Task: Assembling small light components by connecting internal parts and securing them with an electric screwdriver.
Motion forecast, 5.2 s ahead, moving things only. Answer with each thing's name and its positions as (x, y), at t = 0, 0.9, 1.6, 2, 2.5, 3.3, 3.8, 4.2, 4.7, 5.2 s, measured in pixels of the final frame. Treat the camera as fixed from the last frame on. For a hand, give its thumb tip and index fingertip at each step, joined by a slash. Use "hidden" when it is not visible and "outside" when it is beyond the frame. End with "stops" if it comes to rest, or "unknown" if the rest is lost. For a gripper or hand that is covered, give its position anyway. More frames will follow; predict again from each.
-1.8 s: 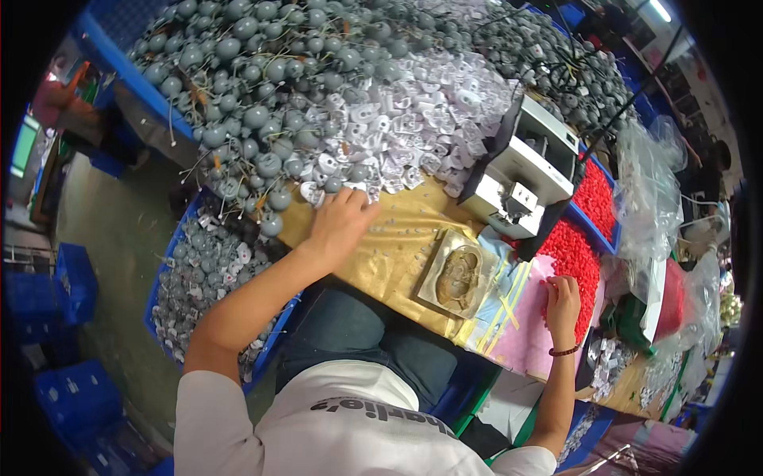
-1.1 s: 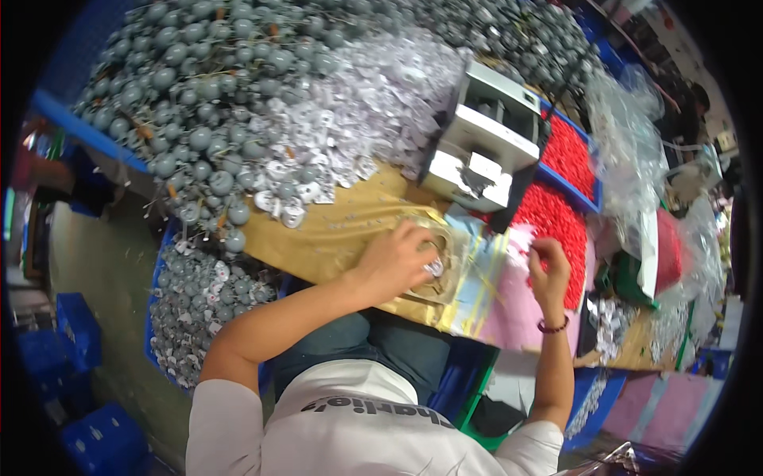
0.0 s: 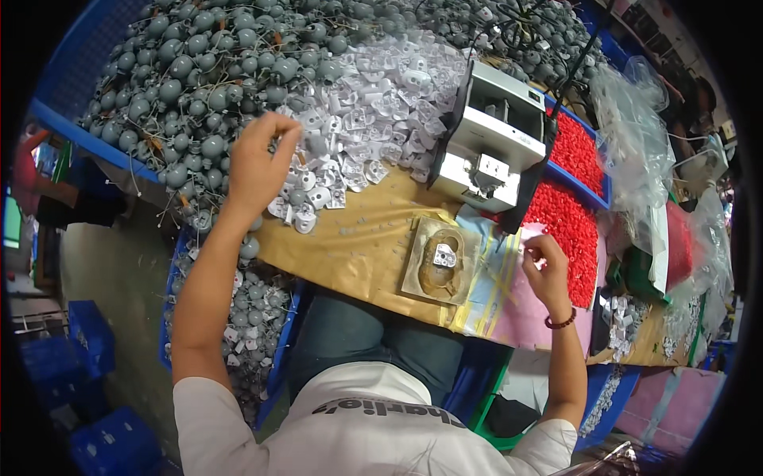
wired pair of grey ball shells: hidden (405, 190) (409, 215) (386, 222) (412, 293) (457, 264) (459, 248) (450, 247) (452, 254) (454, 254)
wired pair of grey ball shells: hidden hidden hidden (414, 194) (399, 199) stops
left hand: (294, 135)/(292, 131) (389, 177)/(391, 176) (422, 234)/(428, 196) (407, 232)/(397, 214) (418, 299)/(419, 283) (421, 278)/(443, 257) (423, 278)/(442, 259) (423, 276)/(438, 262) (437, 266)/(452, 241) (441, 263)/(451, 245)
right hand: (528, 258)/(528, 250) (451, 261)/(454, 249) (438, 238)/(411, 218) (456, 213)/(450, 201) (453, 277)/(443, 256) (484, 282)/(488, 264) (471, 250)/(468, 240) (445, 256)/(462, 247) (451, 276)/(458, 265) (529, 175)/(550, 164)

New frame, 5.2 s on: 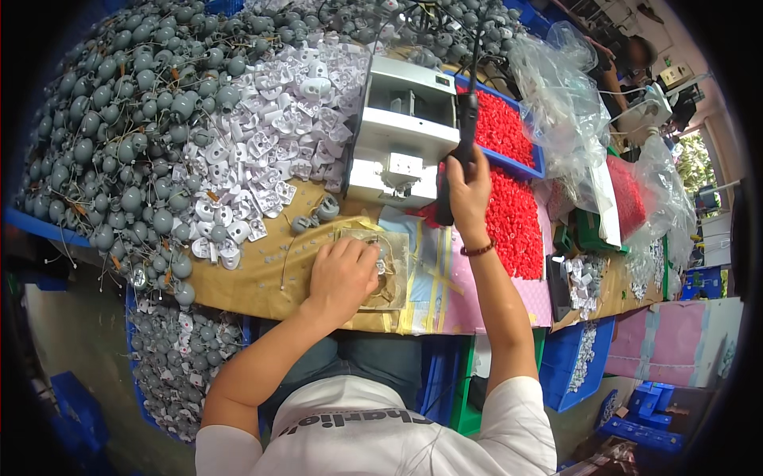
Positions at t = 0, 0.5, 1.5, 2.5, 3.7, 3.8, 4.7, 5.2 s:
wired pair of grey ball shells: (381, 259) (380, 259) (374, 261) (375, 253) (206, 328) (155, 356) hidden hidden
black electric screwdriver: (459, 157) (473, 105) (452, 205) (478, 187) hidden hidden hidden hidden
left hand: (370, 271)/(375, 251) (370, 272)/(373, 250) (369, 272)/(372, 250) (371, 269)/(366, 244) (207, 347)/(193, 324) (165, 365)/(149, 351) (171, 429)/(170, 434) (177, 294)/(174, 278)
right hand: (446, 162)/(468, 145) (420, 113)/(455, 72) (388, 231)/(401, 199) (427, 197)/(439, 187) (437, 206)/(429, 206) (450, 203)/(443, 203) (488, 212)/(483, 212) (473, 224)/(473, 221)

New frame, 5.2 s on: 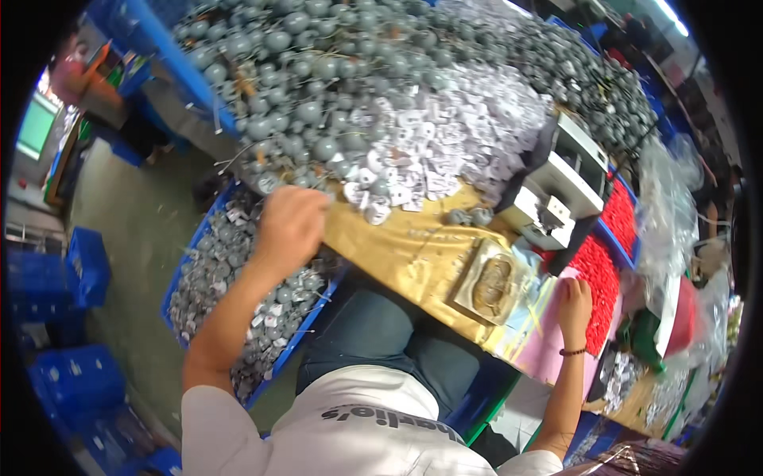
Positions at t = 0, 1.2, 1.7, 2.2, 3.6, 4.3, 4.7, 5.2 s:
wired pair of grey ball shells: (469, 217) (469, 217) (469, 217) (473, 214) (477, 284) (481, 282) stops
small red plastic insert: hidden (534, 295) (502, 286) hidden hidden hidden hidden hidden
left hand: (310, 216)/(319, 201) (487, 289)/(505, 285) (484, 290)/(498, 272) (469, 223)/(469, 213) (478, 297)/(486, 271) (481, 289)/(493, 266) (483, 286)/(498, 264) (476, 289)/(497, 265)
right hand: (569, 289)/(570, 286) (532, 300)/(538, 295) (502, 293)/(509, 286) (490, 291)/(500, 276) (495, 299)/(493, 280) (498, 303)/(495, 283) (495, 304)/(496, 289) (492, 305)/(496, 297)

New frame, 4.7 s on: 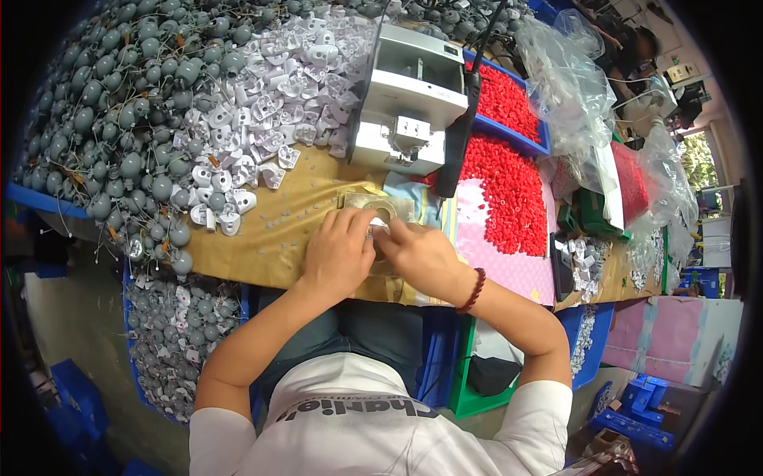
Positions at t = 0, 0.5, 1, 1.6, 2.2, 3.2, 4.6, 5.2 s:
wired pair of grey ball shells: (366, 238) (369, 236) (396, 234) (388, 227) (379, 220) (379, 219) (384, 221) (379, 225)
black electric screwdriver: (461, 134) (461, 134) (461, 134) (461, 134) (461, 134) (461, 134) (459, 124) (458, 166)
left hand: (366, 243)/(370, 214) (361, 249)/(369, 216) (356, 252)/(376, 230) (357, 254)/(373, 239) (372, 243)/(369, 237) (371, 242)/(372, 223) (376, 241)/(376, 217) (374, 240)/(373, 215)
right hand: (391, 255)/(383, 239) (389, 256)/(389, 246) (422, 251)/(411, 225) (402, 232)/(396, 204) (384, 233)/(384, 208) (381, 229)/(388, 193) (407, 139)/(433, 98) (395, 188)/(401, 179)

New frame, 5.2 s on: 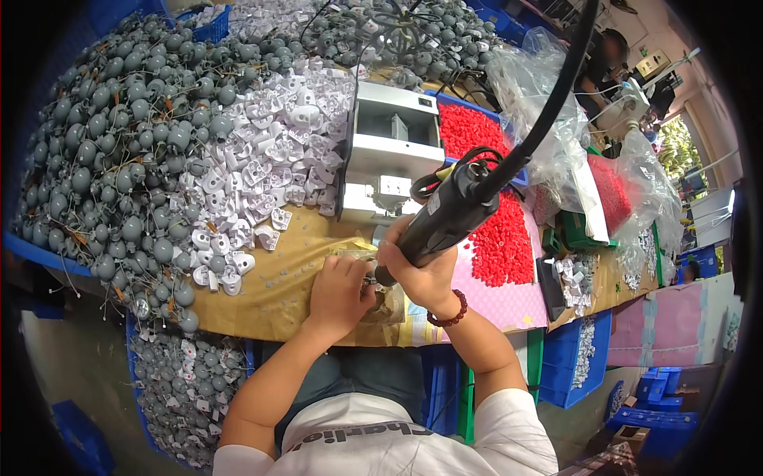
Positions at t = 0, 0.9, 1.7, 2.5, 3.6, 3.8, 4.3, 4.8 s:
white plastic housing: hidden hidden hidden hidden hidden hidden (291, 288) (370, 281)
wired pair of grey ball shells: (371, 276) (370, 272) (371, 276) (225, 359) hidden hidden hidden hidden
black electric screwdriver: (439, 221) (461, 209) (436, 176) stops
small red plastic insert: hidden hidden hidden hidden hidden hidden (445, 253) (378, 276)
left hand: (368, 290)/(365, 268) (364, 287)/(363, 263) (367, 291)/(365, 271) (214, 353)/(208, 342) (186, 329)/(177, 311) (247, 277)/(249, 260) (293, 309)/(308, 291) (374, 291)/(372, 273)
right hand: (383, 247)/(387, 239) (406, 223)/(422, 202) (379, 251)/(380, 251) (472, 219)/(466, 223) (476, 244)/(474, 238) (474, 243)/(473, 239) (449, 263)/(447, 257) (386, 281)/(389, 275)

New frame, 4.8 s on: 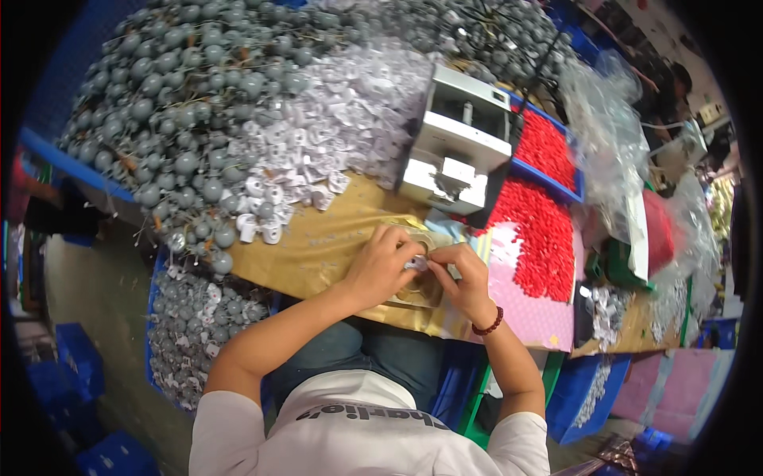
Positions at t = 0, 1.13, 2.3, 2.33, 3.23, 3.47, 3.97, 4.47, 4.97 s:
wired pair of grey ball shells: hidden (419, 222) hidden hidden (428, 252) (436, 248) (423, 255) (428, 253) (424, 261)
black electric screwdriver: (498, 173) (498, 173) (498, 173) (498, 173) (498, 173) (498, 173) (498, 173) (498, 173) (521, 174)
left hand: (418, 274)/(420, 255) (408, 215)/(404, 214) (395, 280)/(408, 257) (400, 284)/(413, 261) (404, 283)/(411, 266) (403, 283)/(413, 268) (400, 281)/(409, 269) (414, 272)/(421, 250) (414, 271)/(421, 249)
right hand: (432, 266)/(436, 261) (435, 239)/(438, 209) (439, 289)/(429, 267) (443, 288)/(434, 266) (454, 259)/(444, 253) (438, 257)/(436, 246) (425, 264)/(423, 242) (424, 264)/(428, 236) (511, 182)/(537, 168)

